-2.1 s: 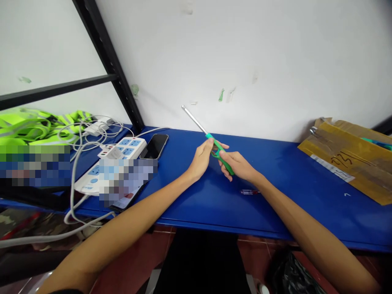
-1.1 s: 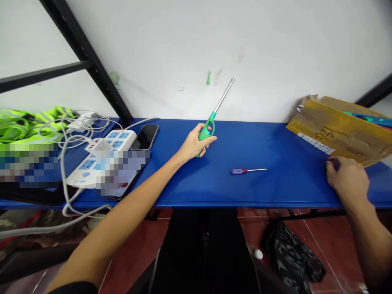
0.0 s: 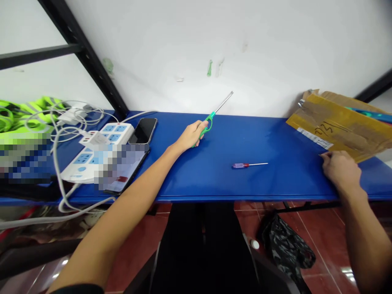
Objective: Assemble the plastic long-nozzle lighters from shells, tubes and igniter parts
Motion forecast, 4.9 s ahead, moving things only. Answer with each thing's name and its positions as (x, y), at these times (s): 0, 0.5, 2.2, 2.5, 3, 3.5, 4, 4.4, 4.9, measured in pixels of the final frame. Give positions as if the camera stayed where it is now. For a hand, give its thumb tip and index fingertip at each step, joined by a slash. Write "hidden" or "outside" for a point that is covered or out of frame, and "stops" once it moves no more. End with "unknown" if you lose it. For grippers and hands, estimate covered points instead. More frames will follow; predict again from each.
green long-nozzle lighter: (210, 119) (208, 119) (204, 123) (203, 123) (204, 123) (205, 122) (187, 93) (192, 99) (195, 104)
left hand: (208, 123)/(206, 130) (202, 120)/(203, 130) (199, 126)/(200, 131) (199, 126)/(200, 132) (199, 127)/(201, 132) (201, 126)/(202, 131) (188, 101)/(191, 105) (190, 105)/(196, 109) (192, 106)/(198, 110)
right hand: (321, 154)/(322, 157) (317, 153)/(317, 156) (326, 160)/(330, 162) (321, 161)/(326, 162) (322, 157)/(327, 158) (316, 151)/(318, 154) (194, 129)/(198, 131) (194, 135)/(195, 134) (196, 136)/(195, 132)

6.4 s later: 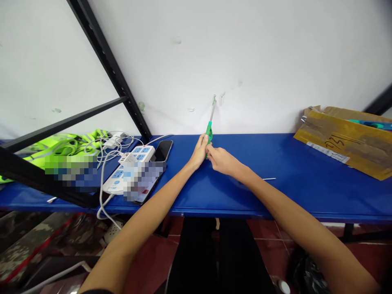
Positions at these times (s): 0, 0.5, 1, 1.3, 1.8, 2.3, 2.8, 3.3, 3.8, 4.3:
green long-nozzle lighter: (209, 129) (212, 130) (204, 129) (201, 128) (200, 128) (203, 129) (203, 128) (204, 128) (205, 128) (206, 131)
left hand: (207, 133)/(211, 136) (206, 133)/(211, 137) (199, 129)/(205, 140) (197, 128)/(201, 138) (196, 128)/(201, 138) (199, 129)/(203, 139) (201, 132)/(206, 140) stops
right hand: (211, 157)/(205, 156) (208, 156)/(205, 158) (207, 153)/(206, 156) (208, 170)/(208, 167) (207, 170)/(208, 168) (208, 160)/(210, 163) (205, 154)/(204, 154) (203, 154)/(203, 156) (203, 155)/(203, 156) (199, 158)/(209, 152)

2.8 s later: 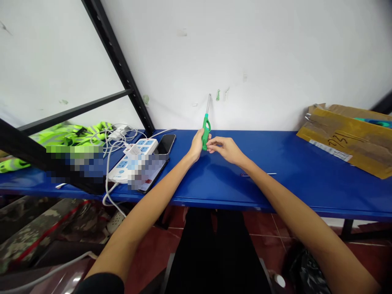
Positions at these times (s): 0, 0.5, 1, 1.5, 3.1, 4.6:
green long-nozzle lighter: (206, 123) (207, 122) (208, 122) (209, 125) (224, 150) (224, 153)
purple-handled screwdriver: (250, 175) (250, 175) (250, 175) (250, 175) (211, 151) (200, 153)
left hand: (204, 126)/(209, 135) (204, 124)/(209, 134) (204, 126)/(209, 134) (206, 126)/(209, 135) (212, 142)/(210, 146) (208, 155)/(208, 157)
right hand: (208, 147)/(207, 147) (205, 148)/(206, 150) (206, 148)/(205, 150) (202, 151)/(212, 146) (209, 147)/(204, 134) (210, 144)/(202, 133)

